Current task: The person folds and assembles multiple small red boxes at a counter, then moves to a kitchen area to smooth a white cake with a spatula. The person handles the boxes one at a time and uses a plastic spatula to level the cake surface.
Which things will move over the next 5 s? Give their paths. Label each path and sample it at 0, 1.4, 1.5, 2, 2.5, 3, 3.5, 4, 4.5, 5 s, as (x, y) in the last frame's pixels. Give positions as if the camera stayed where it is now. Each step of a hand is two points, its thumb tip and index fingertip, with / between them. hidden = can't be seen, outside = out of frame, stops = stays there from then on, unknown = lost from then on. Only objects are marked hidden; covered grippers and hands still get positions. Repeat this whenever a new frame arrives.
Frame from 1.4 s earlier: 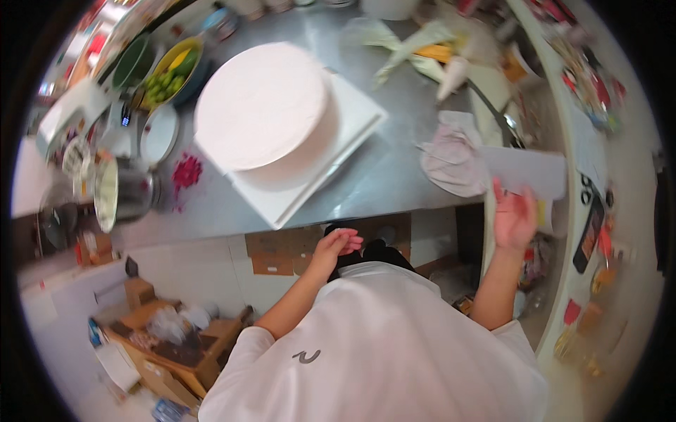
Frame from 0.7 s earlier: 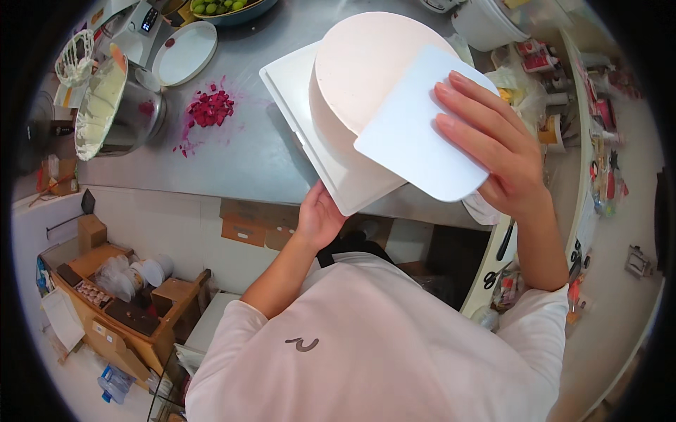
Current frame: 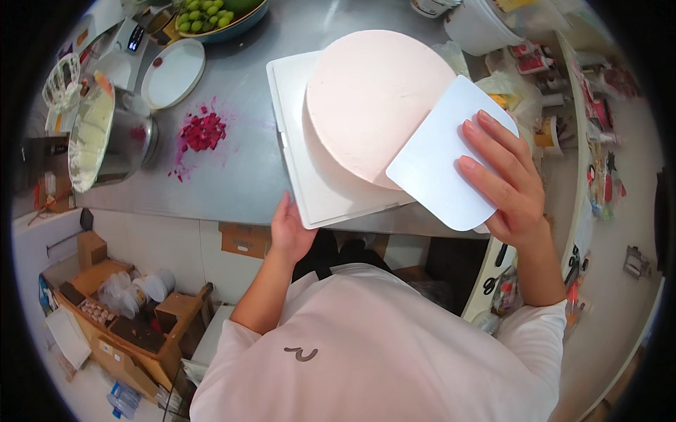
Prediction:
white plastic cake scraper: (452, 153) (362, 155) (362, 156) (366, 157) (368, 154) (374, 152) (377, 147) (386, 153) stops
round frosted cake on square white board: (370, 116) (369, 104) (370, 94) (376, 103) (373, 107) (369, 109) (368, 111) stops
left hand: (286, 194)/(313, 183) (267, 181)/(303, 176) (266, 181)/(300, 177) (255, 175)/(295, 169) (232, 176)/(281, 164) (226, 169)/(280, 155) (227, 174)/(277, 155) (232, 179)/(287, 167) (227, 176)/(276, 165) (219, 171)/(274, 159)
right hand: (478, 183)/(461, 158) (403, 178)/(370, 159) (400, 174)/(371, 156) (392, 184)/(374, 166) (393, 180)/(374, 161) (401, 177)/(378, 157) (406, 175)/(384, 154) (414, 180)/(393, 161) (414, 183)/(396, 165) (416, 184)/(398, 166)

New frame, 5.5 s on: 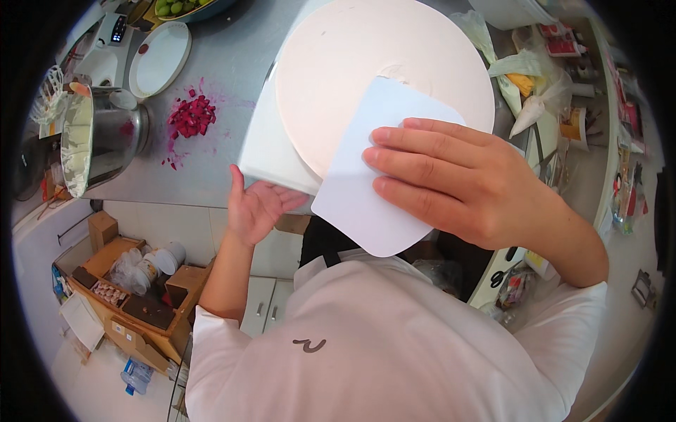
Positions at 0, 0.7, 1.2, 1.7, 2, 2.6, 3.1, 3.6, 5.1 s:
white plastic cake scraper: (384, 166) (388, 165) (386, 167) (386, 164) (393, 162) (405, 162) (414, 172) (549, 242) (500, 209)
round frosted cake on square white board: (372, 95) (371, 97) (373, 96) (373, 93) (374, 93) (379, 96) (383, 103) (377, 107) (382, 109)
pale pink cloth: (516, 158) (516, 158) (516, 158) (516, 158) (516, 158) (516, 158) (516, 158) (516, 158) (511, 193)
left hand: (217, 165)/(278, 155) (202, 155)/(260, 139) (206, 157)/(266, 142) (220, 162)/(274, 144) (228, 159)/(284, 154) (214, 157)/(273, 150) (197, 154)/(254, 131) (229, 171)/(287, 155) (480, 156)/(474, 163)
right hand: (417, 201)/(397, 180) (419, 200)/(401, 179) (421, 203)/(400, 179) (420, 202)/(400, 179) (426, 200)/(406, 177) (436, 199)/(425, 177) (442, 209)/(431, 187) (562, 276)/(578, 263) (508, 219)/(509, 208)

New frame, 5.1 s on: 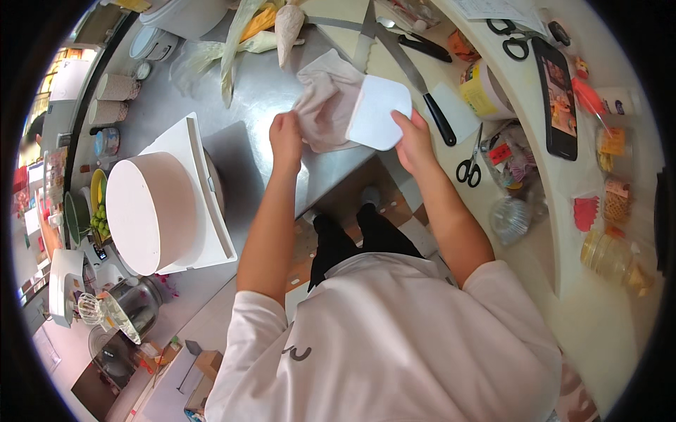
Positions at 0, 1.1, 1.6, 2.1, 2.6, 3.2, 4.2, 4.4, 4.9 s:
white plastic cake scraper: (378, 113) (358, 127) (420, 82) stops
pale pink cloth: (327, 103) (330, 78) (342, 95) stops
left hand: (290, 112)/(298, 120) (332, 102)/(331, 88) (253, 233)/(262, 221) (213, 267)/(213, 242) (227, 261)/(221, 235) (212, 268)/(210, 253) (202, 268)/(202, 256) stops
right hand: (393, 112)/(389, 100) (365, 128)/(359, 128) (444, 110)/(452, 101) (365, 149)/(363, 123) (328, 163)/(325, 139) (313, 141)/(315, 115) unknown

